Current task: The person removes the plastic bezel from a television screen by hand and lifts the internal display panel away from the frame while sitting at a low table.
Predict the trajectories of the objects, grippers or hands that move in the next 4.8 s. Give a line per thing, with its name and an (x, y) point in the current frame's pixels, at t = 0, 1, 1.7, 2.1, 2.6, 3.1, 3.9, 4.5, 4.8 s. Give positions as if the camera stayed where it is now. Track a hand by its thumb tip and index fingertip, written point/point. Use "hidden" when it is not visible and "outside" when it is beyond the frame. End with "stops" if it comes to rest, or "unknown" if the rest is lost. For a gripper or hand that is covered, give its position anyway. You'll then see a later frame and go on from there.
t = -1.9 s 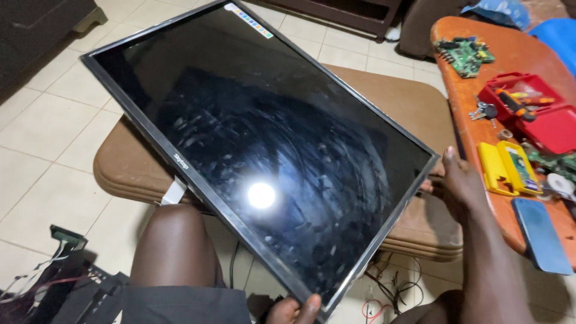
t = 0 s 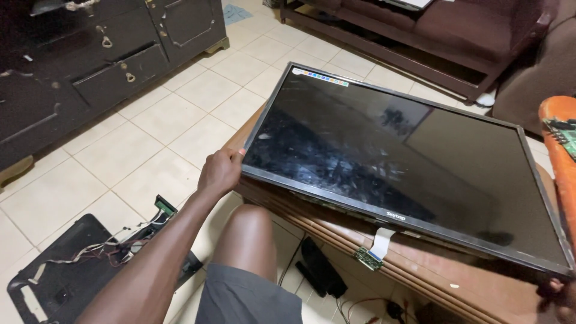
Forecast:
black flat-screen TV panel: (392, 157) (399, 151) (391, 170) (400, 175) (392, 179) (390, 175) (390, 178) (385, 178) (385, 177)
left hand: (242, 150)/(239, 168) (287, 200)/(270, 234) (354, 267)/(343, 299) (336, 241)/(327, 256) (342, 248)/(328, 262) (353, 254)/(350, 284) (387, 285)/(383, 308) (399, 297)/outside (397, 297)/outside

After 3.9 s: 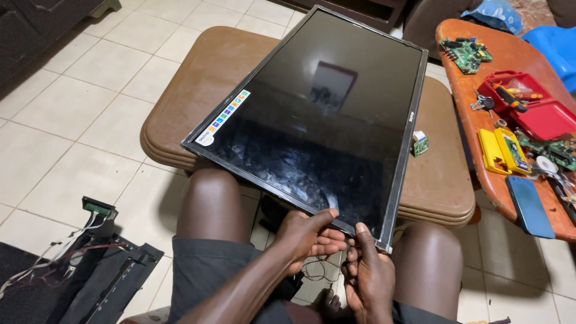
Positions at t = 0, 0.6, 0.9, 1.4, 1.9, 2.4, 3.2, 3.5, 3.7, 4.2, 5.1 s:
black flat-screen TV panel: (322, 115) (318, 117) (318, 115) (323, 114) (323, 116) (334, 120) (354, 121) (354, 121) (352, 119) (355, 119) (359, 115)
left hand: (337, 210)/(337, 230) (348, 216)/(345, 243) (346, 216)/(339, 245) (318, 198)/(315, 229) (303, 198)/(301, 224) (245, 184)/(258, 193) (257, 201)/(260, 232) (265, 202)/(257, 240) (264, 202)/(257, 238) (263, 204)/(264, 231) (274, 211)/(278, 232)
right hand: (361, 225)/(349, 240) (353, 223)/(344, 237) (354, 222)/(343, 239) (353, 221)/(335, 236) (336, 216)/(322, 228) (365, 225)/(357, 235) (343, 213)/(326, 237) (289, 210)/(273, 227) (289, 210)/(274, 228) (290, 212)/(274, 229) (333, 216)/(315, 232)

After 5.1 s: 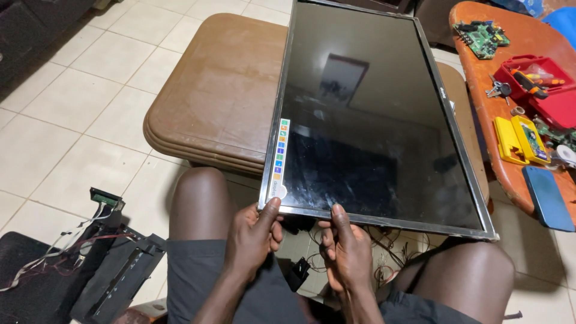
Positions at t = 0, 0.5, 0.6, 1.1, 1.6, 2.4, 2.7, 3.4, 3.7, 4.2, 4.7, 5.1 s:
left hand: (276, 200)/(279, 221) (265, 196)/(262, 222) (264, 193)/(261, 218) (257, 191)/(258, 215) (262, 192)/(259, 217) (340, 212)/(345, 228) (358, 212)/(365, 236) (375, 210)/(378, 236) (373, 212)/(373, 238) (373, 208)/(376, 237) (377, 214)/(381, 239) (376, 214)/(373, 244)
right hand: (337, 205)/(318, 221) (299, 202)/(279, 219) (280, 198)/(266, 219) (270, 197)/(263, 226) (315, 201)/(294, 232) (379, 209)/(364, 237) (410, 213)/(399, 235) (404, 213)/(396, 238) (402, 214)/(398, 240) (405, 214)/(388, 231) (393, 213)/(378, 231) (393, 214)/(383, 245)

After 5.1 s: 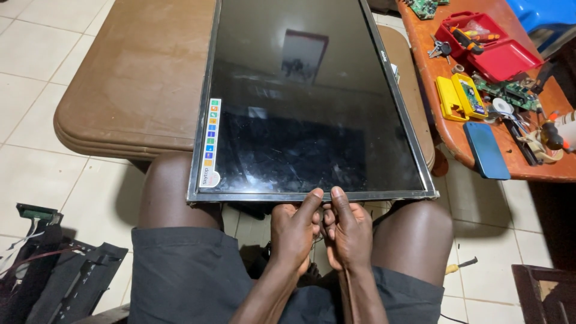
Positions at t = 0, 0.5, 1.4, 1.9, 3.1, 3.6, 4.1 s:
black flat-screen TV panel: (301, 68) (301, 68) (288, 75) (278, 85) (274, 99) (275, 102) (274, 104)
left hand: (320, 190)/(318, 222) (318, 188)/(315, 225) (274, 200)/(286, 204) (267, 194)/(279, 207) (286, 193)/(293, 223) (245, 192)/(261, 215) (245, 193)/(261, 216)
right hand: (337, 188)/(329, 221) (339, 188)/(325, 207) (336, 199)/(331, 207) (301, 204)/(302, 196) (319, 208)/(321, 207) (285, 201)/(294, 201) (286, 203)/(294, 203)

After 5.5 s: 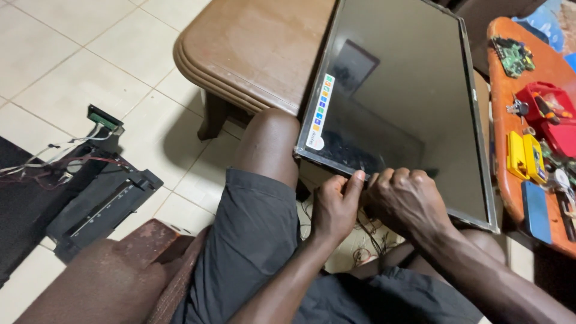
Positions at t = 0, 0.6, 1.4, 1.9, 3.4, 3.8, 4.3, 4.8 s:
black flat-screen TV panel: (396, 99) (396, 98) (400, 96) (397, 95) (412, 93) (416, 93) (433, 84) (444, 59)
left hand: (358, 176)/(354, 197) (361, 172)/(359, 200) (393, 187)/(386, 218) (421, 193)/(409, 225) (410, 202)/(411, 208) (380, 172)/(388, 195) (399, 125)/(408, 158) (405, 59)/(410, 105)
right hand: (384, 193)/(388, 194) (411, 194)/(423, 193) (418, 196)/(418, 215) (442, 206)/(447, 221) (468, 230)/(485, 223) (478, 232)/(497, 221) (526, 220)/(537, 206) (543, 189)/(563, 179)

